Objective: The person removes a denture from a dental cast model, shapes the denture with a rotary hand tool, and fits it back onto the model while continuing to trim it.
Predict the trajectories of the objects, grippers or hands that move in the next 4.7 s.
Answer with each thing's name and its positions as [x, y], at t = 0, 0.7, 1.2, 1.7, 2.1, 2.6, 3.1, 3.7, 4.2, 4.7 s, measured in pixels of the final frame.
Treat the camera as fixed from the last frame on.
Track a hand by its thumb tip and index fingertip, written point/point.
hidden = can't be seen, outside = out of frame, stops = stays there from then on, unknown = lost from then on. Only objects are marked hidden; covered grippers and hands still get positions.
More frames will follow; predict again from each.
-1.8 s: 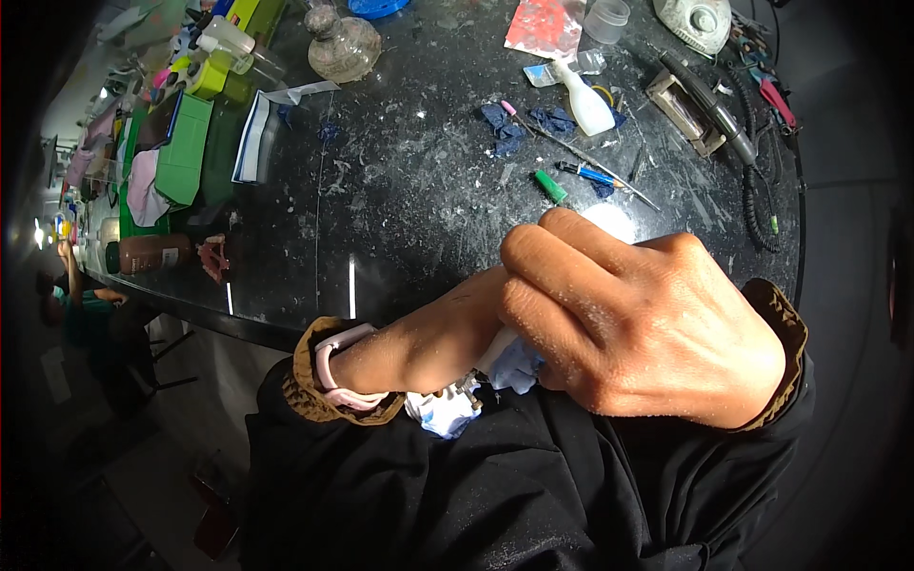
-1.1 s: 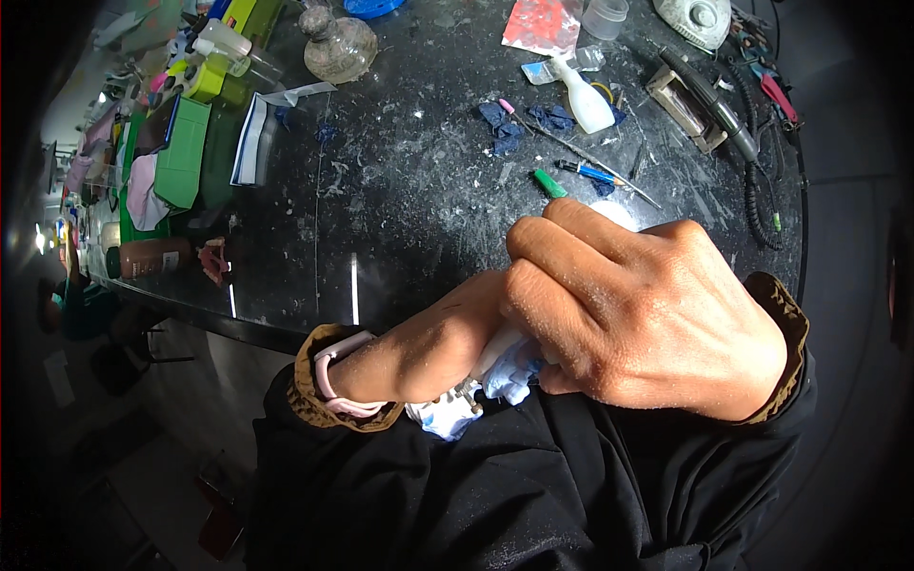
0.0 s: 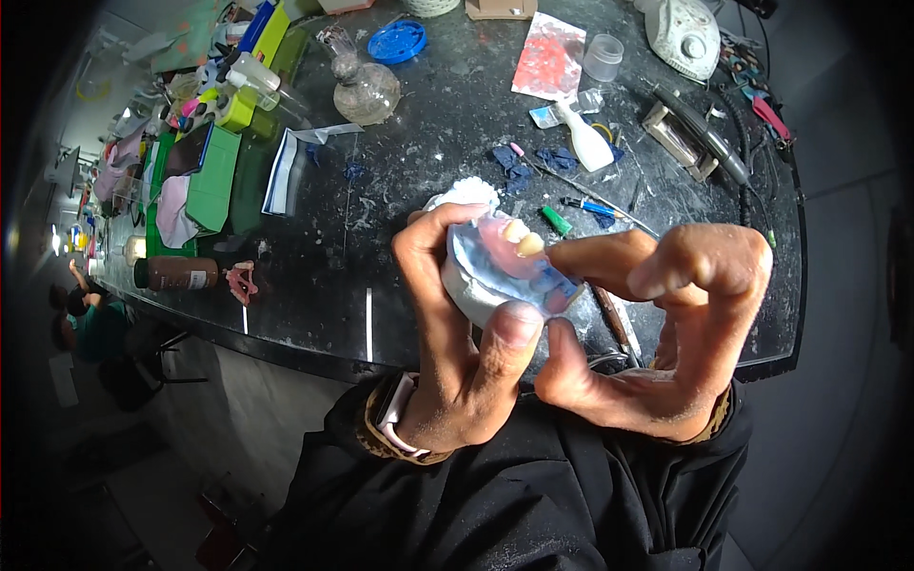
blue and white dental cast on hinged articulator: [493, 278] [505, 293] [480, 361] [461, 386] [487, 373] [492, 364] [408, 299] [431, 273] [425, 247] [425, 247]
pink partial denture: [514, 247] [529, 271] [489, 394] [484, 423] [526, 366] [558, 320] [584, 278] [600, 240] [568, 286] [592, 302]
left hand: [516, 314]/[459, 202] [544, 312]/[494, 244] [493, 429]/[458, 317] [485, 456]/[451, 354] [523, 427]/[496, 323] [532, 417]/[502, 311] [349, 276]/[408, 236] [380, 216]/[442, 228] [526, 336]/[510, 268] [581, 338]/[575, 262]
right hand: [560, 319]/[645, 262] [561, 310]/[582, 287] [515, 431]/[522, 363] [509, 417]/[497, 383] [532, 394]/[533, 295] [544, 359]/[527, 275] [622, 243]/[597, 245] [630, 224]/[593, 187] [589, 303]/[581, 253] [604, 352]/[606, 260]

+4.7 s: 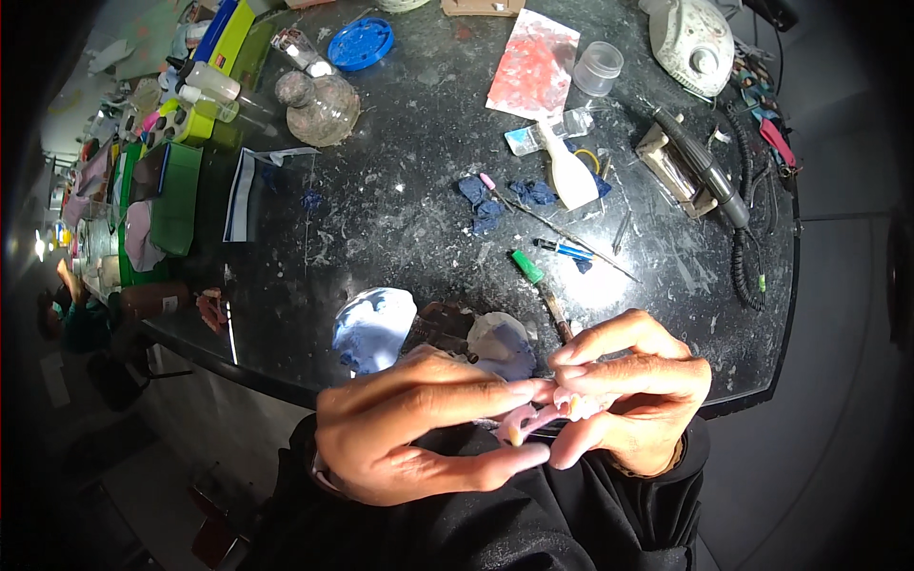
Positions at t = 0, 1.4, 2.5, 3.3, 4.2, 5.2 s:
pink partial denture: [543, 414] [560, 341] [564, 345] [568, 350] [577, 358] [556, 393]
rotary handpiece with coiled cord: [703, 166] [634, 357] [618, 373] [617, 376] [681, 389] [639, 388]
left hand: [529, 440]/[526, 384] [561, 417]/[544, 375] [563, 414]/[547, 374] [558, 406]/[554, 378] [567, 416]/[564, 340] [561, 412]/[540, 389]
right hand: [552, 456]/[565, 374] [575, 408]/[632, 354] [569, 414]/[623, 367] [568, 420]/[622, 369] [603, 380]/[619, 336] [572, 444]/[645, 372]

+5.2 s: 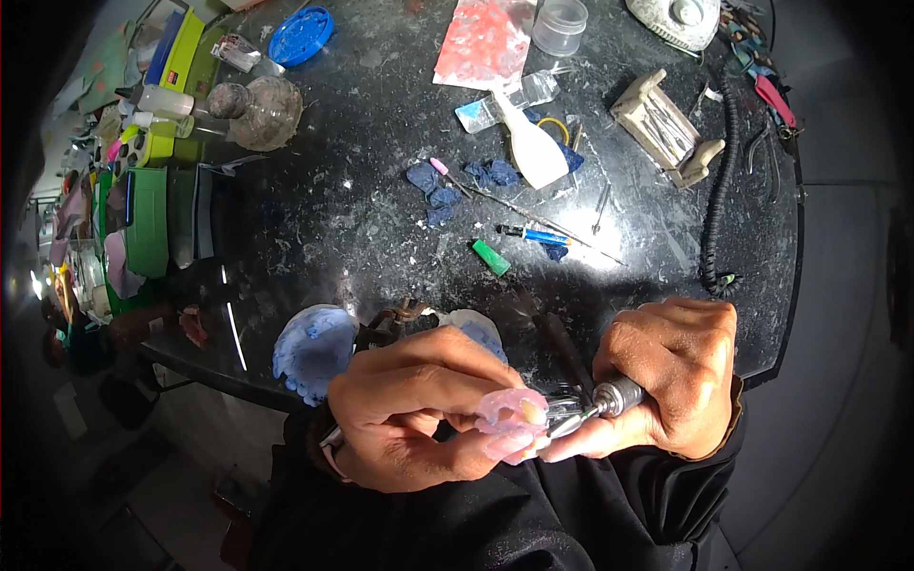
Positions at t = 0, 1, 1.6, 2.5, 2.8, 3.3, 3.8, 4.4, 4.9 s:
pink partial denture: [513, 417] [511, 413] [532, 411] [521, 404] [500, 399] [525, 411] [595, 454] [565, 378] [566, 368]
rotary handpiece with coiled cord: [623, 394] [625, 393] [619, 394] [623, 390] [659, 384] [669, 453] [701, 418] [634, 389] [616, 385]
left hand: [514, 442]/[496, 409] [515, 432]/[517, 397] [518, 433]/[514, 403] [519, 415]/[502, 404] [509, 408]/[507, 384] [518, 417]/[505, 406] [544, 472]/[561, 417] [530, 436]/[527, 384] [536, 430]/[523, 387]
right hand: [543, 460]/[628, 379] [545, 460]/[633, 379] [545, 440]/[642, 373] [544, 441]/[656, 378] [556, 446]/[663, 368] [579, 451]/[580, 378] [586, 445]/[597, 388] [547, 426]/[636, 371] [536, 426]/[610, 367]

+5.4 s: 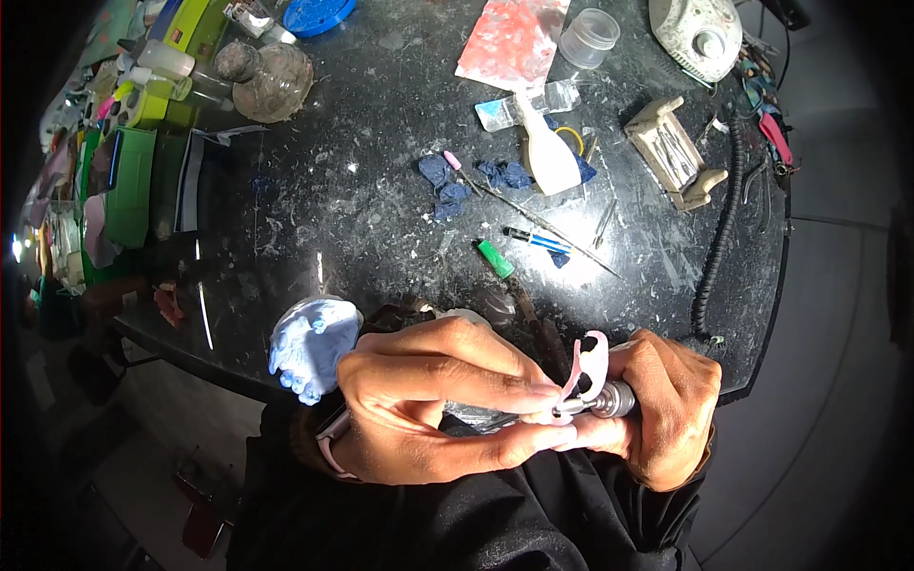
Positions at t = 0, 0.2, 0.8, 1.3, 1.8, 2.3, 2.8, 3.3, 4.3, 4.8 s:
pink partial denture: [580, 377] [580, 377] [587, 402] [577, 433] [574, 439] [588, 421] [588, 382] [567, 396] [556, 421] [561, 402]
rotary handpiece with coiled cord: [615, 398] [613, 401] [618, 407] [618, 416] [610, 415] [624, 414] [659, 388] [689, 444] [683, 450] [684, 458]
left hand: [542, 436]/[543, 399] [542, 436]/[545, 400] [540, 435]/[541, 412] [543, 438]/[541, 422] [545, 447]/[521, 435] [546, 434]/[548, 414] [542, 433]/[542, 394] [517, 435]/[545, 364] [530, 423]/[550, 346] [526, 422]/[522, 376]
right hand: [537, 431]/[611, 380] [538, 432]/[614, 383] [538, 436]/[619, 393] [539, 446]/[617, 395] [539, 446]/[619, 398] [541, 442]/[625, 397] [566, 417]/[659, 386] [583, 438]/[631, 345] [587, 428]/[613, 368] [586, 428]/[616, 374]

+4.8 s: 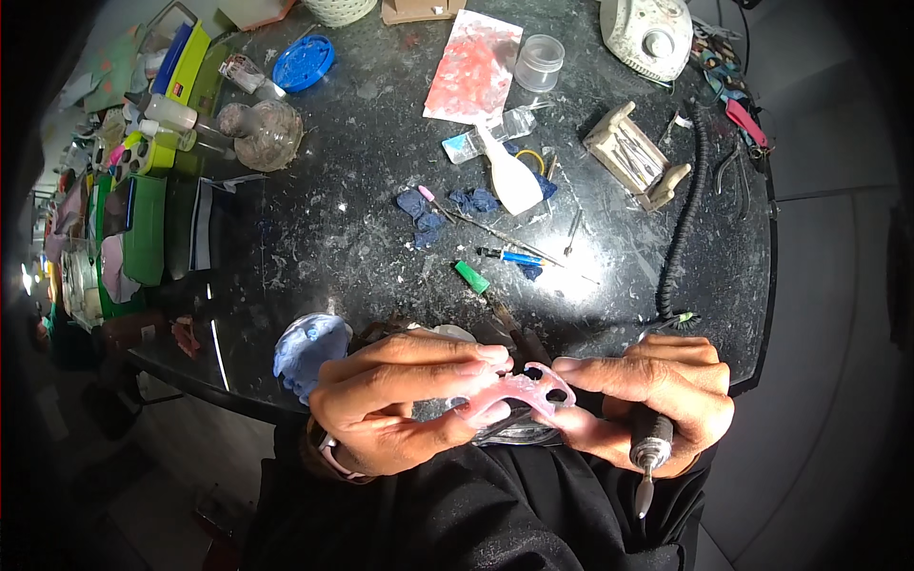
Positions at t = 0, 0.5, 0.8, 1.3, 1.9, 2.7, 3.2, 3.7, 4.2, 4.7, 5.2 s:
pink partial denture: [520, 391] [516, 386] [506, 396] [499, 417] [511, 419] [505, 411] [495, 409] [494, 408] [495, 416] [495, 417] hidden
rotary handpiece with coiled cord: [651, 440] [657, 434] [635, 430] [579, 403] [581, 397] [578, 388] [571, 381] [570, 383] [576, 387] stops
left hand: [494, 413]/[478, 367] [495, 405]/[487, 366] [506, 414]/[486, 375] [504, 419]/[498, 396] [498, 419]/[512, 389] [511, 430]/[479, 401] stops
right hand: [553, 417]/[566, 361] [570, 400]/[572, 374] [534, 430]/[545, 371] [510, 438]/[582, 382] [511, 439]/[585, 380] [510, 445]/[579, 379] [510, 441]/[565, 369] [507, 438]/[568, 370] [510, 444]/[582, 375] [509, 446]/[587, 378] [508, 445]/[591, 378]

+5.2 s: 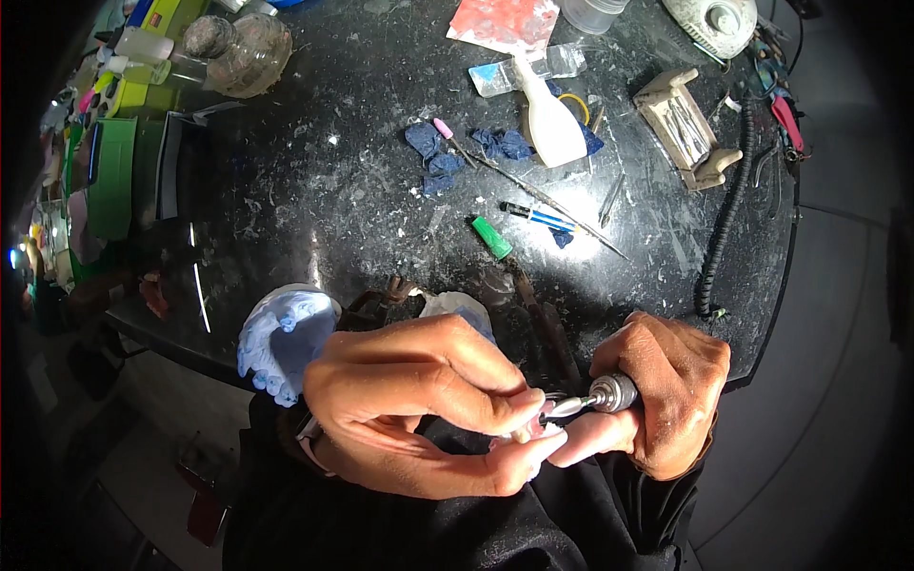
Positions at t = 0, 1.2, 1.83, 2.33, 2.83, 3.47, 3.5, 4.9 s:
blue and white dental cast on hinged articulator: [286, 338] [286, 338] [380, 318] [447, 334] [432, 377] [440, 406] [437, 406] [450, 389]
pink partial denture: hidden [563, 403] [500, 416] [448, 366] [439, 407] [438, 439] [436, 436] [452, 413]
rotary handpiece with coiled cord: [614, 393] [654, 448] [607, 470] [551, 452] [574, 436] [560, 420] [558, 418] [593, 406]
right hand: [527, 451]/[628, 381] [581, 410]/[580, 369] [514, 398]/[531, 376] [487, 360]/[496, 331] [467, 445]/[462, 376] [463, 487]/[437, 368] [462, 485]/[437, 365] [506, 438]/[500, 372]

